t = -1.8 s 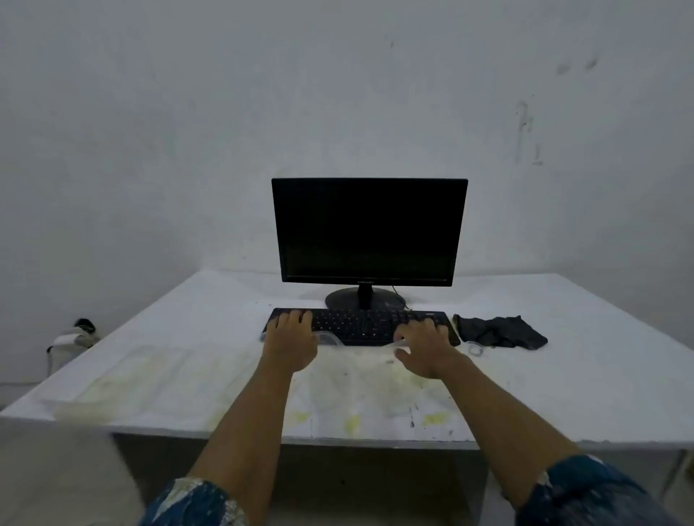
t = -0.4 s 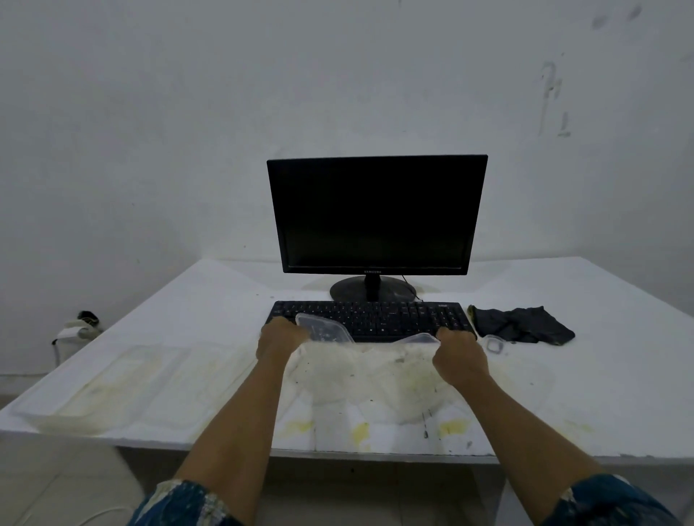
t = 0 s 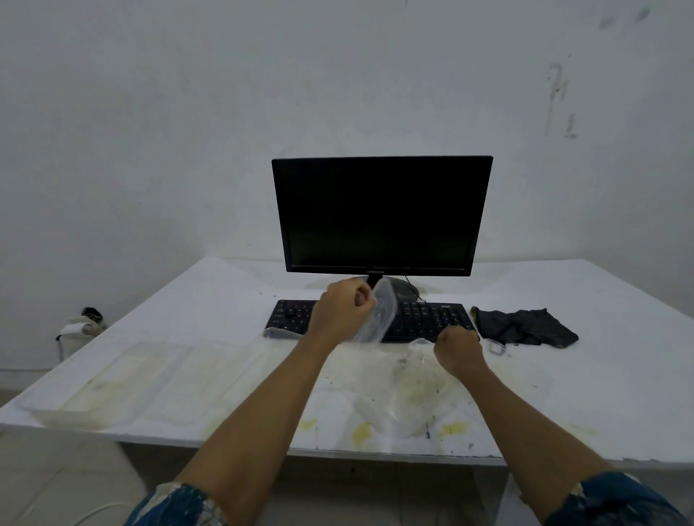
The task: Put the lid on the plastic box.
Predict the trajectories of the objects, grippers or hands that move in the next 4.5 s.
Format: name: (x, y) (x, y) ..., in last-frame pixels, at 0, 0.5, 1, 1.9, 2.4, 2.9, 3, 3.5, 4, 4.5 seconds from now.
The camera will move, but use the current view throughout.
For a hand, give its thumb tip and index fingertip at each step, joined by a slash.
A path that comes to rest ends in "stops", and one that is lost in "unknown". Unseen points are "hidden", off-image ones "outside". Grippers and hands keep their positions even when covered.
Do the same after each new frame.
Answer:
clear plastic box: (410, 387) (420, 391) (417, 382) (410, 374) (409, 373) (399, 366) stops
clear plastic lid: (363, 325) (415, 377) (415, 368) (408, 364) (407, 362) (399, 355) stops
left hand: (372, 295)/(371, 300) (444, 348)/(435, 337) (426, 404)/(386, 330) (397, 410)/(378, 326) (392, 411)/(390, 324) (396, 343)/(378, 315) (389, 335)/(377, 315) (389, 342)/(377, 322) (389, 339)/(373, 318) (393, 347)/(361, 322)
right hand: (450, 345)/(448, 357) (437, 330)/(439, 336) (466, 345)/(464, 348) (477, 357)/(467, 338) (450, 349)/(449, 347) (429, 327)/(437, 312) (412, 332)/(419, 311) (404, 340)/(417, 323) stops

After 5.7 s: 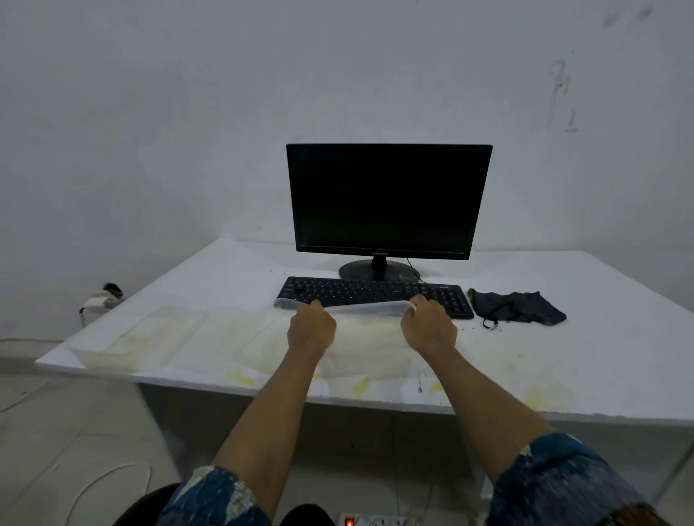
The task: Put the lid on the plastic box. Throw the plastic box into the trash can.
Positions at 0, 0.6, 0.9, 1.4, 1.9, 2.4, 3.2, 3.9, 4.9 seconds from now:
clear plastic box: (369, 339) (285, 379) (231, 428) (184, 477) (172, 500) (187, 517) outside outside outside
clear plastic lid: (369, 330) (284, 371) (231, 420) (184, 471) (171, 497) (186, 515) outside outside outside
left hand: (315, 311)/(313, 313) (225, 347)/(215, 360) (164, 399)/(151, 420) (102, 470)/(92, 485) (93, 504)/(94, 508) outside outside outside outside
right hand: (414, 305)/(414, 297) (341, 339)/(338, 334) (292, 376)/(294, 372) (231, 428)/(237, 416) (213, 455)/(215, 449) (219, 481)/(226, 469) (226, 501)/(236, 488) outside outside

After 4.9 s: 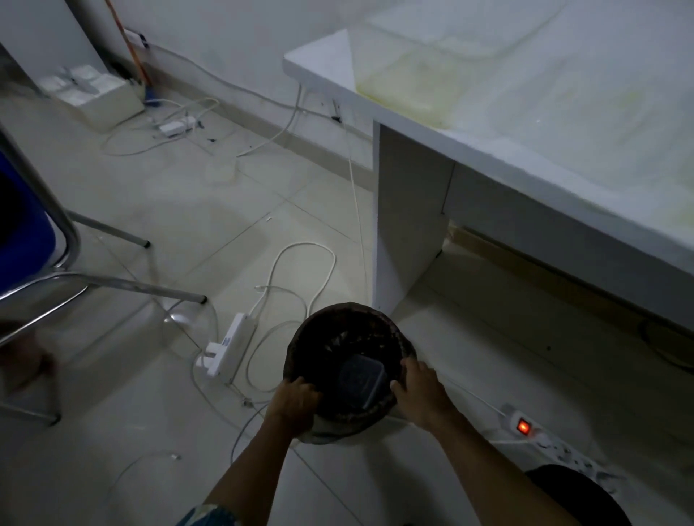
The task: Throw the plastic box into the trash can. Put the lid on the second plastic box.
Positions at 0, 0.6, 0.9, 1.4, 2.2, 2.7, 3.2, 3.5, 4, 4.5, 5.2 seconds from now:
clear plastic lid: (580, 114) (580, 114) (580, 114) (580, 114) (580, 114) (580, 114) (597, 126) (607, 132) (672, 90) outside outside
left hand: (310, 399)/(316, 395) (333, 377)/(326, 359) (337, 344)/(329, 315) (461, 177)/(400, 179) outside outside outside/(587, 95) outside/(591, 74) outside outside outside
right hand: (392, 377)/(402, 359) (402, 375)/(406, 316) (420, 377)/(419, 321) (582, 404)/(589, 293) outside outside outside outside outside outside outside

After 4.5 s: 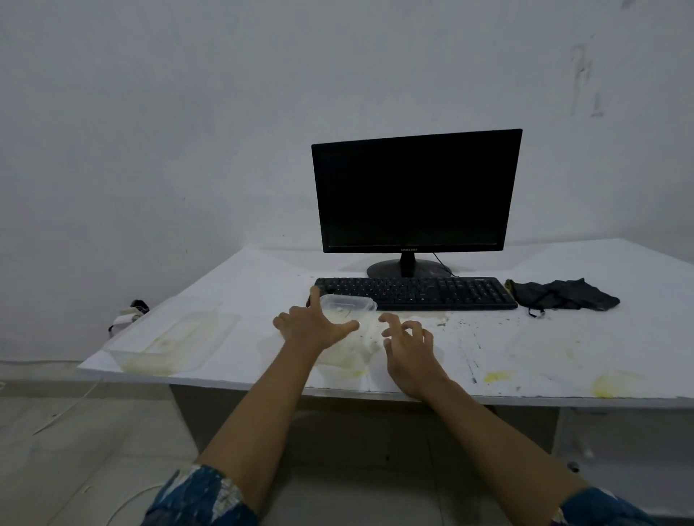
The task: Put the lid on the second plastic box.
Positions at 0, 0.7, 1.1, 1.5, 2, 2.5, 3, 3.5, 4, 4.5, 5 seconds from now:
clear plastic box: (347, 332) (359, 334) (361, 337) (366, 335) (369, 333) (366, 331) (364, 331) (359, 334) (358, 335) (360, 336) (363, 338)
clear plastic lid: (331, 328) (354, 326) (359, 328) (365, 326) (367, 324) (365, 321) (362, 322) (357, 325) (355, 326) (360, 325) (362, 327)
left hand: (356, 321)/(313, 285) (369, 351)/(338, 294) (375, 360)/(340, 297) (377, 360)/(348, 299) (381, 355)/(350, 295) (368, 356)/(349, 292) (372, 347)/(342, 291) (374, 353)/(342, 290) (363, 349)/(341, 287) (352, 299)/(349, 314) (352, 306)/(344, 302)
right hand: (391, 337)/(379, 315) (400, 325)/(398, 310) (388, 319)/(405, 305) (403, 312)/(408, 317) (405, 308)/(403, 299) (405, 311)/(400, 303) (407, 306)/(397, 300) (365, 310)/(363, 293) (357, 316)/(370, 299) (360, 312)/(370, 300) (365, 310)/(370, 301)

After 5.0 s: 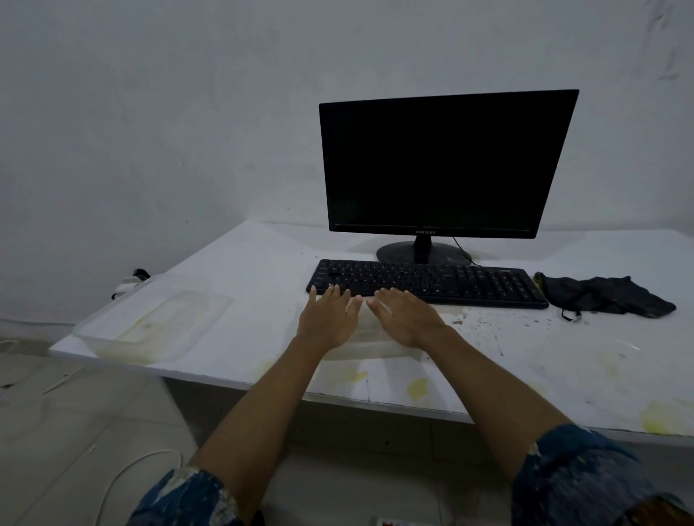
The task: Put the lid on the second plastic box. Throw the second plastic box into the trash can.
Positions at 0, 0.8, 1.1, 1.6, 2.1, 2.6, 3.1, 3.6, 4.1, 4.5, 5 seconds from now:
clear plastic box: (367, 331) (369, 331) (370, 331) (367, 330) (368, 329) (361, 325) (306, 345) (219, 401) (162, 480) (170, 502) (192, 519)
clear plastic lid: (367, 320) (369, 320) (370, 321) (367, 320) (368, 318) (361, 313) (306, 334) (218, 390) (162, 472) (170, 497) (192, 515)
left hand: (356, 296)/(348, 290) (355, 293)/(341, 294) (343, 291)/(335, 282) (326, 293)/(327, 296) (311, 296)/(318, 312) (303, 290)/(302, 311) (233, 308)/(229, 336) (118, 374)/(115, 394) (59, 484)/(60, 502) (81, 524)/outside outside
right hand: (370, 302)/(377, 290) (374, 293)/(374, 293) (380, 289)/(378, 299) (382, 290)/(385, 290) (414, 289)/(417, 296) (418, 281)/(425, 290) (366, 286)/(374, 294) (277, 330)/(289, 332) (230, 438)/(239, 417) (230, 462)/(239, 440) (230, 497)/(254, 468)

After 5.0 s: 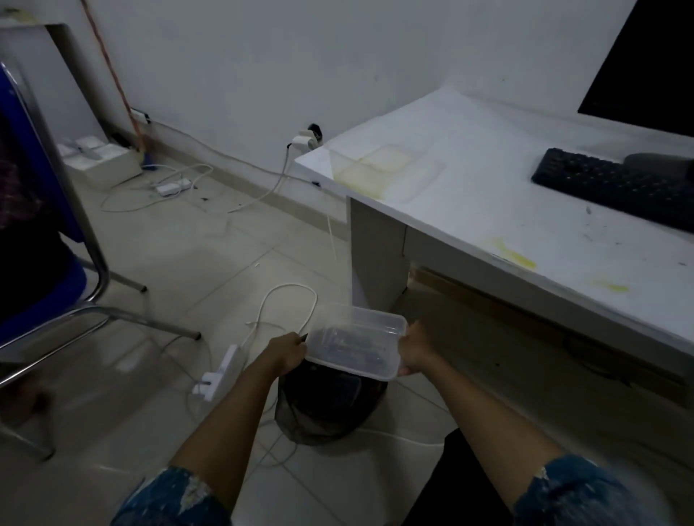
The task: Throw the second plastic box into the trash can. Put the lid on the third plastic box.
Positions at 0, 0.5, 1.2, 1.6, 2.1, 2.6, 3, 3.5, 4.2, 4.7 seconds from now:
clear plastic box: (355, 343) (362, 357) (359, 371) (349, 387) (333, 394) (338, 396) (338, 396) (338, 396) hidden hidden
clear plastic lid: (355, 339) (362, 356) (359, 369) (349, 386) (333, 392) (338, 394) (338, 394) (338, 394) hidden hidden
left hand: (303, 340)/(298, 338) (306, 377)/(297, 372) (318, 396)/(279, 384) (317, 397)/(279, 385) (307, 386)/(268, 389) (315, 399)/(285, 372) (320, 361)/(303, 326) (340, 323)/(328, 273) (504, 216)/(484, 181) outside/(681, 262)
right hand: (388, 342)/(404, 329) (390, 365)/(412, 353) (389, 373)/(400, 371) (365, 378)/(380, 378) (357, 394)/(361, 390) (382, 371)/(379, 370) (384, 344)/(382, 331) (395, 346)/(395, 318) (561, 259)/(559, 236) outside

